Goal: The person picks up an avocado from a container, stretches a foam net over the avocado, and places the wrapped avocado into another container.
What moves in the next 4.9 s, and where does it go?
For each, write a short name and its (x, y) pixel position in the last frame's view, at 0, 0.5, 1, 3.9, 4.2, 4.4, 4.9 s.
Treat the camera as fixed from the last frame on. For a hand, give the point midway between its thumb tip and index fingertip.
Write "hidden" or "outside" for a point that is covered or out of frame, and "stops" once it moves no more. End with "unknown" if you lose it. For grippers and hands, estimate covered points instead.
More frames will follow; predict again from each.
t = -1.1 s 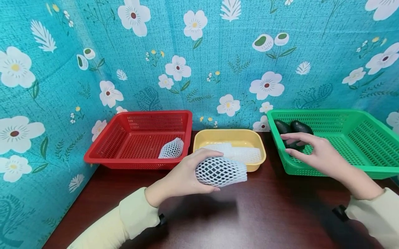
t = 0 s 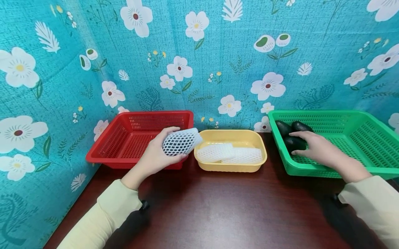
avocado wrapped in white foam net: (181, 142) (164, 133) (158, 134) (160, 145) (158, 145) stops
left hand: (185, 142) (166, 134) (159, 135) (159, 144) (157, 143) stops

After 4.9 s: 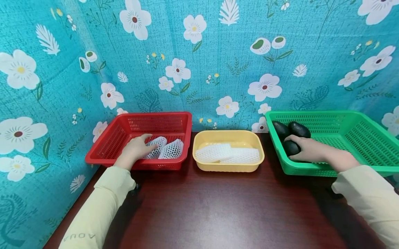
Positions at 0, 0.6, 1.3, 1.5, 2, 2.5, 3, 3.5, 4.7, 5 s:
dark green avocado: (292, 147) (297, 144) (297, 143) (296, 146) (284, 156) (271, 171) (257, 183) (248, 191) stops
left hand: (157, 141) (159, 139) (162, 136) (165, 134) (177, 135) (194, 137) (211, 145) (218, 148) (218, 153) (216, 152)
right hand: (290, 150) (293, 144) (293, 143) (290, 145) (279, 156) (264, 172) (251, 184) (244, 191) stops

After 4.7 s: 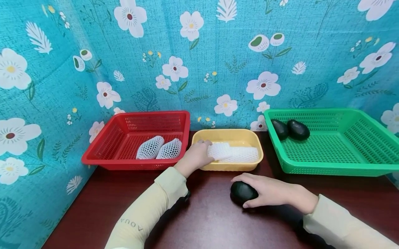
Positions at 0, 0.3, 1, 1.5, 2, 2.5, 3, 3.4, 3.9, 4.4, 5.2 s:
white foam net sleeve: (218, 150) (217, 151) (218, 151) (219, 146) (217, 146) (218, 149) (218, 152) (217, 154) (216, 160) (216, 167) (220, 170)
left hand: (216, 152) (214, 151) (212, 155) (216, 148) (213, 150) (213, 153) (212, 157) (210, 160) (208, 167) (208, 172) (213, 177)
right hand: (241, 194) (241, 193) (245, 191) (246, 187) (247, 187) (247, 187) (247, 186) (249, 184) (252, 178) (250, 177) (237, 181)

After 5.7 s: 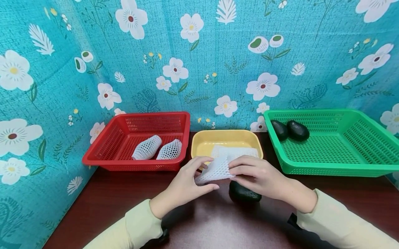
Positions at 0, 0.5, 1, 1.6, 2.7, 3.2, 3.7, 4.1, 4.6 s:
white foam net sleeve: (215, 170) (216, 172) (216, 179) (217, 176) (224, 176) (220, 178) (219, 175) (218, 172) (220, 171)
left hand: (219, 174) (223, 172) (223, 175) (215, 174) (224, 175) (222, 176) (211, 169) (222, 173) (219, 170)
right hand: (234, 179) (232, 182) (231, 185) (238, 184) (245, 180) (237, 190) (245, 184) (236, 179) (239, 175)

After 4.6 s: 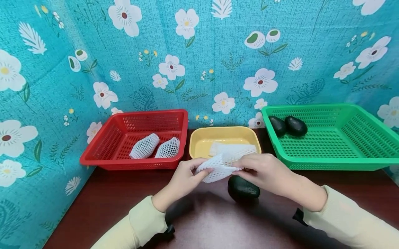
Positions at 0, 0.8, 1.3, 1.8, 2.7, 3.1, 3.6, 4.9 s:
dark green avocado: (244, 188) (244, 188) (244, 188) (244, 188) (244, 188) (244, 188) (244, 189) (243, 176)
white foam net sleeve: (218, 169) (217, 173) (214, 175) (210, 171) (200, 171) (199, 172) (197, 177) (201, 177)
left hand: (217, 167) (219, 174) (223, 179) (215, 176) (203, 177) (201, 177) (199, 181) (203, 182)
right hand: (236, 173) (236, 179) (233, 182) (232, 172) (238, 178) (243, 182) (243, 188) (241, 176)

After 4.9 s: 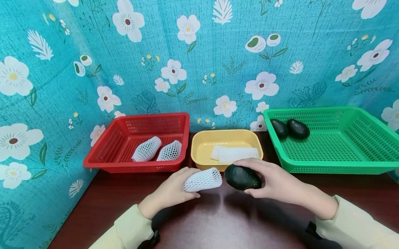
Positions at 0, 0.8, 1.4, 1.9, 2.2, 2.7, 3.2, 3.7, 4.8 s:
dark green avocado: (243, 178) (240, 179) (241, 179) (238, 182) (235, 186) (232, 181) (226, 175) stops
white foam net sleeve: (203, 180) (208, 181) (212, 180) (214, 182) (215, 185) (216, 180) (216, 176) (217, 178) (220, 176)
left hand: (204, 185) (211, 185) (217, 181) (218, 182) (220, 184) (221, 180) (221, 175) stops
right hand: (242, 179) (239, 180) (243, 177) (240, 183) (239, 186) (240, 180) (237, 176) (238, 176) (246, 176)

